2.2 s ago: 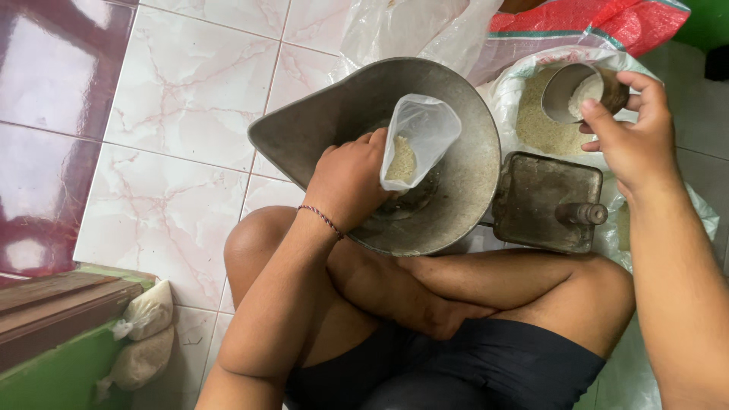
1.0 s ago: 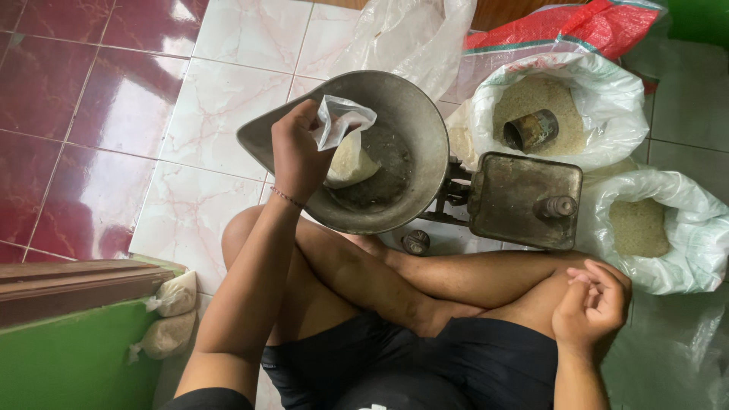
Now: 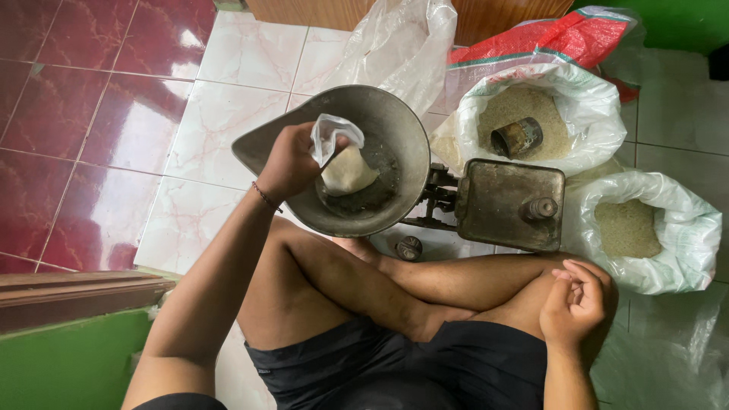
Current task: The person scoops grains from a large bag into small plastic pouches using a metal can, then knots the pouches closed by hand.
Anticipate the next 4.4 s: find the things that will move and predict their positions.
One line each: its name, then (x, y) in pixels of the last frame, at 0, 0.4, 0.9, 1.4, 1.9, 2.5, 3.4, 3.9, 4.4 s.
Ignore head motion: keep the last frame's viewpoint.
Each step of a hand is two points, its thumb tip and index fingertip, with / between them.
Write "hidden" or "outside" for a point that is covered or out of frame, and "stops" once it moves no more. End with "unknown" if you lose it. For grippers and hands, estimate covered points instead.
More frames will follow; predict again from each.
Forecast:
small clear plastic pouch: (344, 156) (342, 156) (495, 212) (521, 212) (498, 162) (352, 141) (333, 135) (322, 118) (326, 120)
left hand: (349, 143)/(349, 142) (335, 128)/(338, 146) (560, 193)/(498, 181) (602, 170)/(570, 150) (458, 219)/(453, 168) (327, 134)/(336, 145) (311, 110)/(303, 125) (298, 101)/(289, 100) (284, 196)/(279, 188)
right hand: (570, 274)/(565, 265) (570, 273)/(560, 266) (464, 250)/(487, 212) (522, 215)/(528, 185) (492, 172)/(481, 176) (371, 114)/(368, 117) (648, 305)/(681, 293) unknown

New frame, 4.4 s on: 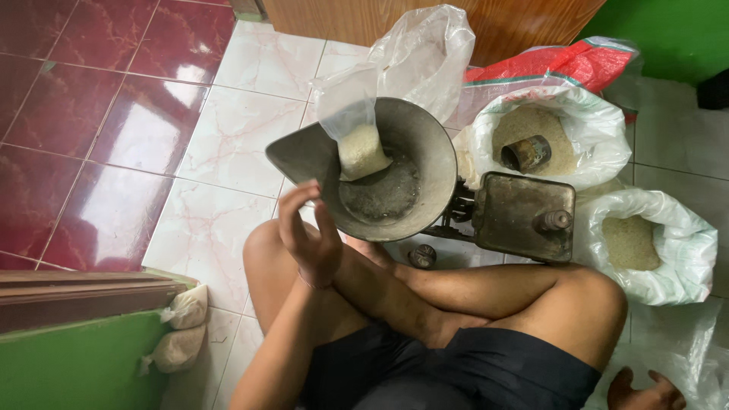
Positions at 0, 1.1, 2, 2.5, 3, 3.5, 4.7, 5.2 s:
small clear plastic pouch: hidden (459, 294) (448, 286) (439, 266) (429, 273) (433, 264) stops
left hand: (320, 202)/(317, 194) (448, 321)/(449, 294) (422, 285)/(422, 275) (442, 294)/(434, 278) (432, 290)/(418, 301) (432, 281)/(422, 262) (411, 279)/(419, 262) (428, 288)/(426, 273)
right hand: (626, 370)/(661, 377) (477, 298)/(496, 277) (489, 275)/(477, 281) (453, 285)/(454, 279) (449, 291)/(452, 285) (444, 288)/(440, 284) (438, 283)/(442, 269) (455, 279)/(460, 261)

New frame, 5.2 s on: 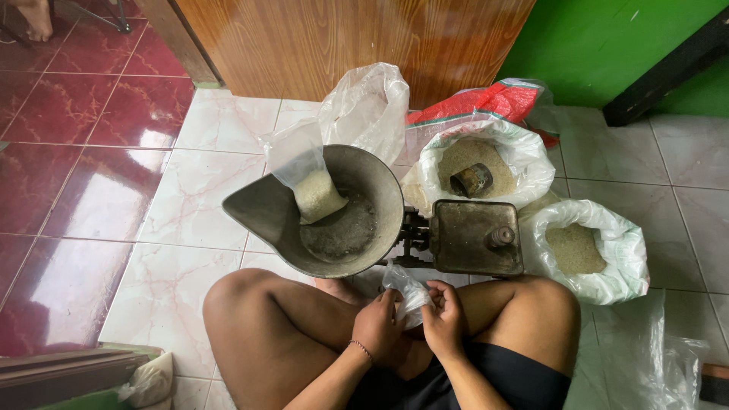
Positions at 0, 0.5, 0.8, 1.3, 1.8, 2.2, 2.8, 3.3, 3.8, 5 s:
rusty metal can: (472, 180) (472, 180) (472, 180) (472, 180) (472, 180) (472, 180) (472, 180) (464, 179) (460, 177) (449, 142)
small clear plastic pouch: (407, 293) (393, 302) (400, 301) (394, 300) (398, 301) (414, 265) (352, 202) stops
left hand: (402, 316)/(398, 301) (391, 312)/(391, 295) (397, 319)/(394, 298) (396, 310)/(390, 294) (395, 313)/(394, 296) (398, 284)/(390, 257) (331, 201)/(326, 193) (331, 200)/(340, 178) (334, 200)/(339, 192) (334, 196)/(345, 194)
right hand: (426, 303)/(427, 285) (401, 319)/(396, 309) (415, 306)/(408, 292) (403, 314)/(397, 303) (412, 310)/(408, 292) (432, 268)/(433, 239) (369, 187)/(355, 162) (455, 186)/(470, 166) (456, 183)/(465, 163) (456, 147)/(465, 133)

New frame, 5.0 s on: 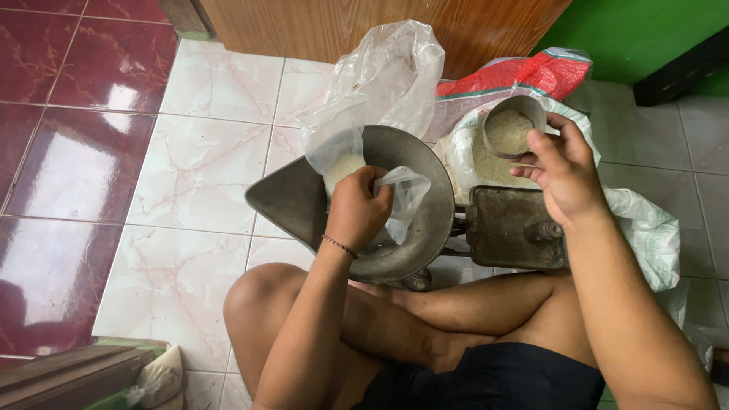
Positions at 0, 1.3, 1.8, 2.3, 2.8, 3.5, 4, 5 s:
rusty metal can: (514, 128) (420, 164) (417, 166) (415, 166) (434, 161) (450, 163) (425, 181) (418, 182)
small clear plastic pouch: (403, 199) (399, 215) (398, 219) (398, 220) (404, 214) (404, 215) (397, 225) (390, 226)
right hand: (532, 137)/(538, 119) (420, 203)/(442, 156) (419, 206)/(434, 159) (416, 205)/(434, 159) (448, 183)/(469, 143) (449, 194)/(485, 155) (410, 221)/(449, 183) (401, 220)/(432, 191)

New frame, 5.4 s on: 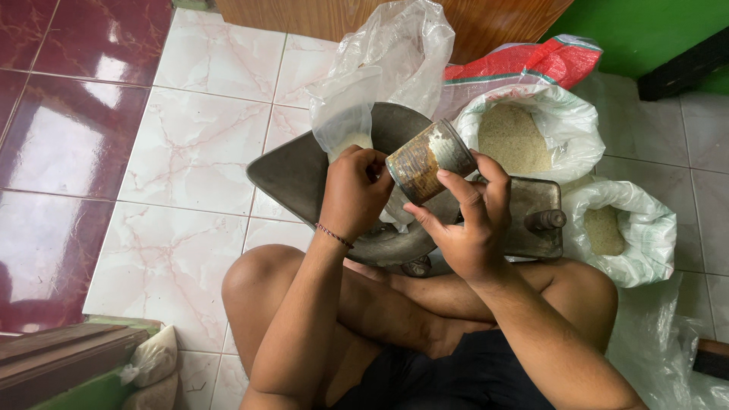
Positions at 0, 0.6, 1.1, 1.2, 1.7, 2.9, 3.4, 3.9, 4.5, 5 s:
rusty metal can: (431, 161) (469, 137) (517, 137) (509, 139) (489, 138) (445, 151) (466, 134) (520, 146) (506, 135) (550, 122)
small clear plastic pouch: (396, 207) (403, 196) (401, 192) (401, 195) (399, 192) (405, 195) (406, 191) (410, 184) (402, 193) (399, 195)
left hand: (389, 167)/(389, 165) (393, 167)/(393, 164) (405, 193)/(377, 164) (403, 199)/(381, 169) (380, 188)/(391, 163) (392, 178)/(391, 173) (393, 181)/(389, 171) (408, 180)/(403, 148) (399, 179)/(399, 168) (392, 179)/(386, 168)
right hand: (411, 202)/(444, 173) (495, 150)/(489, 141) (507, 145)/(531, 117) (502, 153)/(519, 124) (482, 143)/(494, 126) (434, 194)/(469, 150) (467, 169)/(506, 126) (515, 147)/(535, 127) (499, 145)/(516, 122) (566, 131)/(566, 129)

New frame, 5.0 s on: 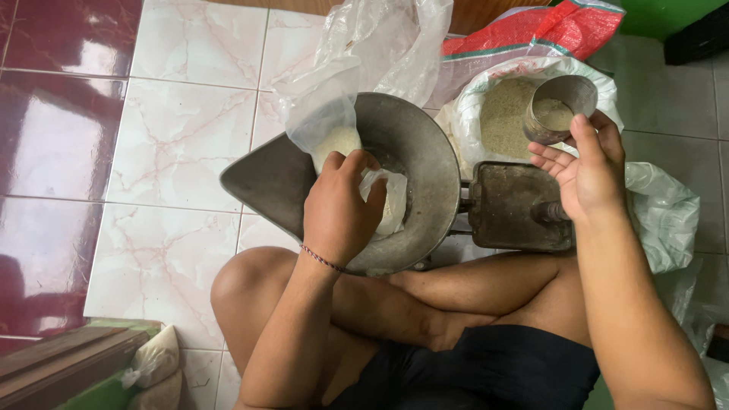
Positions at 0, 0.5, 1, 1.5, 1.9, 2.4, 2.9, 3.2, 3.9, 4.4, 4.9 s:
rusty metal can: (558, 109) (443, 159) (406, 177) (535, 121) (498, 126) (503, 128) (552, 117) (559, 113) (406, 172) (477, 125) (533, 122)
small clear plastic pouch: (388, 200) (386, 204) (380, 225) (390, 200) (386, 205) (387, 204) (382, 204) (384, 207) (378, 213) (385, 199) (385, 200)
left hand: (379, 184)/(373, 171) (365, 194)/(359, 190) (363, 189)/(365, 183) (383, 198)/(384, 165) (378, 187)/(385, 177) (375, 180)/(382, 173) (380, 196)/(357, 178) (366, 200)/(358, 180) (365, 188)/(363, 181) (366, 187)/(363, 180) (372, 187)/(364, 168)
right hand: (576, 120)/(577, 116) (422, 213)/(482, 167) (406, 215)/(427, 191) (549, 113)/(570, 105) (486, 141)/(503, 111) (502, 144)/(508, 114) (564, 115)/(561, 117) (564, 129)/(583, 116) (398, 215)/(431, 176) (514, 145)/(487, 131) (524, 124)/(552, 105)

